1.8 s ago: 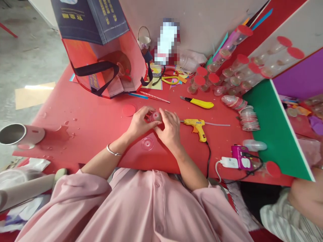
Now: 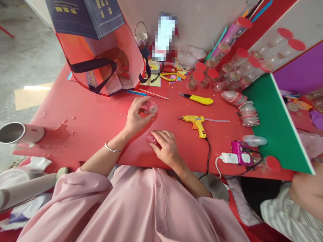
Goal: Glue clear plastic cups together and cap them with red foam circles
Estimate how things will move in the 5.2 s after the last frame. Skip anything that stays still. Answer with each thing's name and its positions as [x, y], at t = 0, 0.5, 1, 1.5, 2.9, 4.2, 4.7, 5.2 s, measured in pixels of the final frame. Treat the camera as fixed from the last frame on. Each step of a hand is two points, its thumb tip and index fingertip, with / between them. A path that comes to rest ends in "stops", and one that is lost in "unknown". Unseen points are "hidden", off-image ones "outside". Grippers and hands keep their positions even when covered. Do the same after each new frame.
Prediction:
clear plastic cup with red foam cap: [151, 108] [149, 108] [156, 119] hidden [157, 119] stops
clear plastic cup with red foam cap: [151, 138] [152, 139] [161, 132] [162, 119] [150, 110] [152, 112] stops
yellow hot glue gun: [195, 123] [195, 123] [195, 123] [195, 123] [197, 114] [190, 110] [188, 113] [189, 110]
left hand: [153, 114]/[150, 99] [151, 107]/[150, 106] [158, 118]/[154, 109] [154, 118]/[163, 115] [143, 105]/[152, 104] [147, 107]/[155, 108] stops
right hand: [151, 142]/[150, 132] [151, 143]/[151, 132] [160, 137]/[164, 126] [159, 126]/[166, 113] [190, 126]/[193, 121] [186, 117]/[193, 115] [186, 120]/[192, 119] [187, 117]/[193, 116]

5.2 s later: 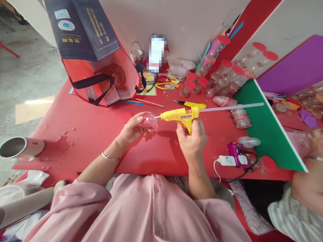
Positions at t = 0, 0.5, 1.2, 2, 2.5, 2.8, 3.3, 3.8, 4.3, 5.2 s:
clear plastic cup with red foam cap: [147, 120] [145, 117] [150, 121] [165, 121] [163, 125] [162, 125] [161, 124] [160, 125] [155, 124] [156, 122]
yellow hot glue gun: [183, 116] [187, 120] [197, 127] [165, 138] stops
left hand: [143, 116]/[151, 115] [140, 115]/[147, 111] [155, 126]/[151, 115] [158, 132]/[157, 123] [160, 137]/[160, 126] [159, 136]/[159, 127] [159, 135]/[158, 125] [159, 134]/[158, 123] [160, 134]/[159, 124] [157, 134]/[159, 133]
right hand: [180, 123]/[186, 122] [178, 128]/[188, 126] [177, 135]/[186, 122] [165, 126]/[166, 115] [165, 129]/[166, 118] [164, 129]/[165, 118] [162, 128]/[164, 116] [161, 128]/[163, 116] [166, 128]/[159, 115] [152, 142]/[157, 119]

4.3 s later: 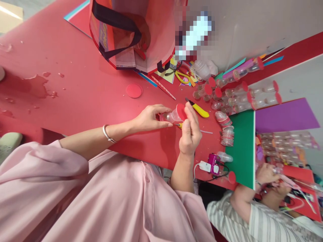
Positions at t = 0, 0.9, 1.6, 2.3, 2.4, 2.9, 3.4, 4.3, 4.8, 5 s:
clear plastic cup with red foam cap: [165, 118] [169, 120] [170, 123] [168, 123] [169, 122] [168, 123] [169, 123] [165, 121] stops
left hand: [172, 125]/[172, 115] [173, 124]/[171, 124] [172, 127]/[175, 123] [172, 124]/[172, 120] [172, 126]/[170, 120] [169, 124]/[173, 124] [171, 128]/[173, 125] [171, 128]/[169, 123] stops
right hand: [188, 122]/[187, 107] [161, 130]/[184, 110] [166, 125]/[190, 112] [164, 125]/[193, 110] [165, 125]/[193, 110] [167, 125]/[194, 111] [168, 126]/[189, 113] [183, 129]/[181, 116] [183, 125]/[179, 118] [182, 126]/[180, 119]

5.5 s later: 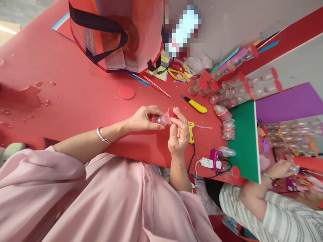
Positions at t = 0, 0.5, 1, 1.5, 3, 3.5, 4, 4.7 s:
clear plastic cup with red foam cap: [157, 120] [157, 121] [158, 123] [158, 120] [159, 109] [161, 106] [162, 111] [162, 114]
clear plastic cup with red foam cap: [169, 118] [169, 119] [168, 121] [168, 119] [161, 93] [157, 90] [162, 96] [166, 98]
left hand: [164, 129]/[165, 120] [163, 131]/[166, 122] [162, 133]/[166, 122] [163, 131]/[166, 120] [158, 107]/[160, 100] [157, 108]/[158, 98] [158, 115]/[160, 102] [162, 118]/[163, 106]
right hand: [174, 126]/[171, 120] [174, 130]/[170, 125] [174, 131]/[170, 127] [173, 128]/[170, 124] [151, 129]/[155, 139] [151, 128]/[155, 138] [154, 128]/[157, 138] [155, 129]/[157, 139]

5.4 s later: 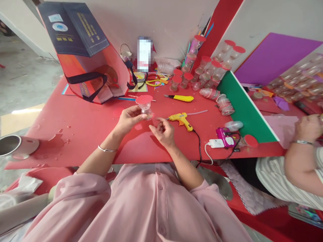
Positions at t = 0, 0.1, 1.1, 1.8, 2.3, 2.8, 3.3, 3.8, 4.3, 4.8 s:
clear plastic cup with red foam cap: [148, 114] [149, 115] [151, 119] [150, 121] [152, 122] [151, 122] [151, 122] [151, 122] [152, 122] [149, 121]
clear plastic cup with red foam cap: [144, 103] [146, 104] [151, 112] [149, 113] [151, 115] [151, 115] [151, 115] [151, 115] [151, 115] [148, 114]
left hand: [147, 117]/[147, 107] [148, 118]/[148, 108] [152, 123]/[148, 119] [152, 123]/[147, 119] [152, 124]/[148, 118] [151, 125]/[148, 117] [152, 123]/[148, 117] [153, 123]/[148, 118] [152, 123]/[148, 119] [150, 120]/[147, 117]
right hand: [150, 126]/[154, 122] [148, 126]/[150, 122] [155, 128]/[159, 132] [175, 141]/[179, 150] [150, 133]/[158, 140] stops

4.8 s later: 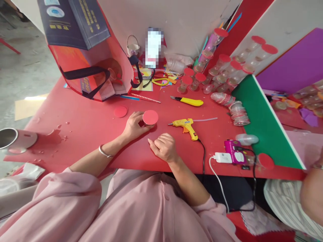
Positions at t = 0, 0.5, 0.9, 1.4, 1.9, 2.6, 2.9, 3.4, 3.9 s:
clear plastic cup with red foam cap: [150, 125] [152, 127] [147, 118] [145, 113] [151, 112] stops
clear plastic cup with red foam cap: [150, 118] [152, 119] [142, 107] [136, 104] [141, 104] stops
left hand: [152, 125]/[149, 120] [153, 127]/[150, 120] [149, 120]/[147, 116] [142, 117]/[144, 108] [137, 114]/[132, 94] [139, 118]/[138, 100] [140, 120]/[139, 100] [140, 119]/[139, 100] [138, 117]/[137, 97]
right hand: [150, 141]/[159, 149] [150, 140]/[159, 149] [153, 133]/[155, 137] [146, 120]/[148, 108] [149, 120]/[157, 108] [148, 122]/[157, 108] stops

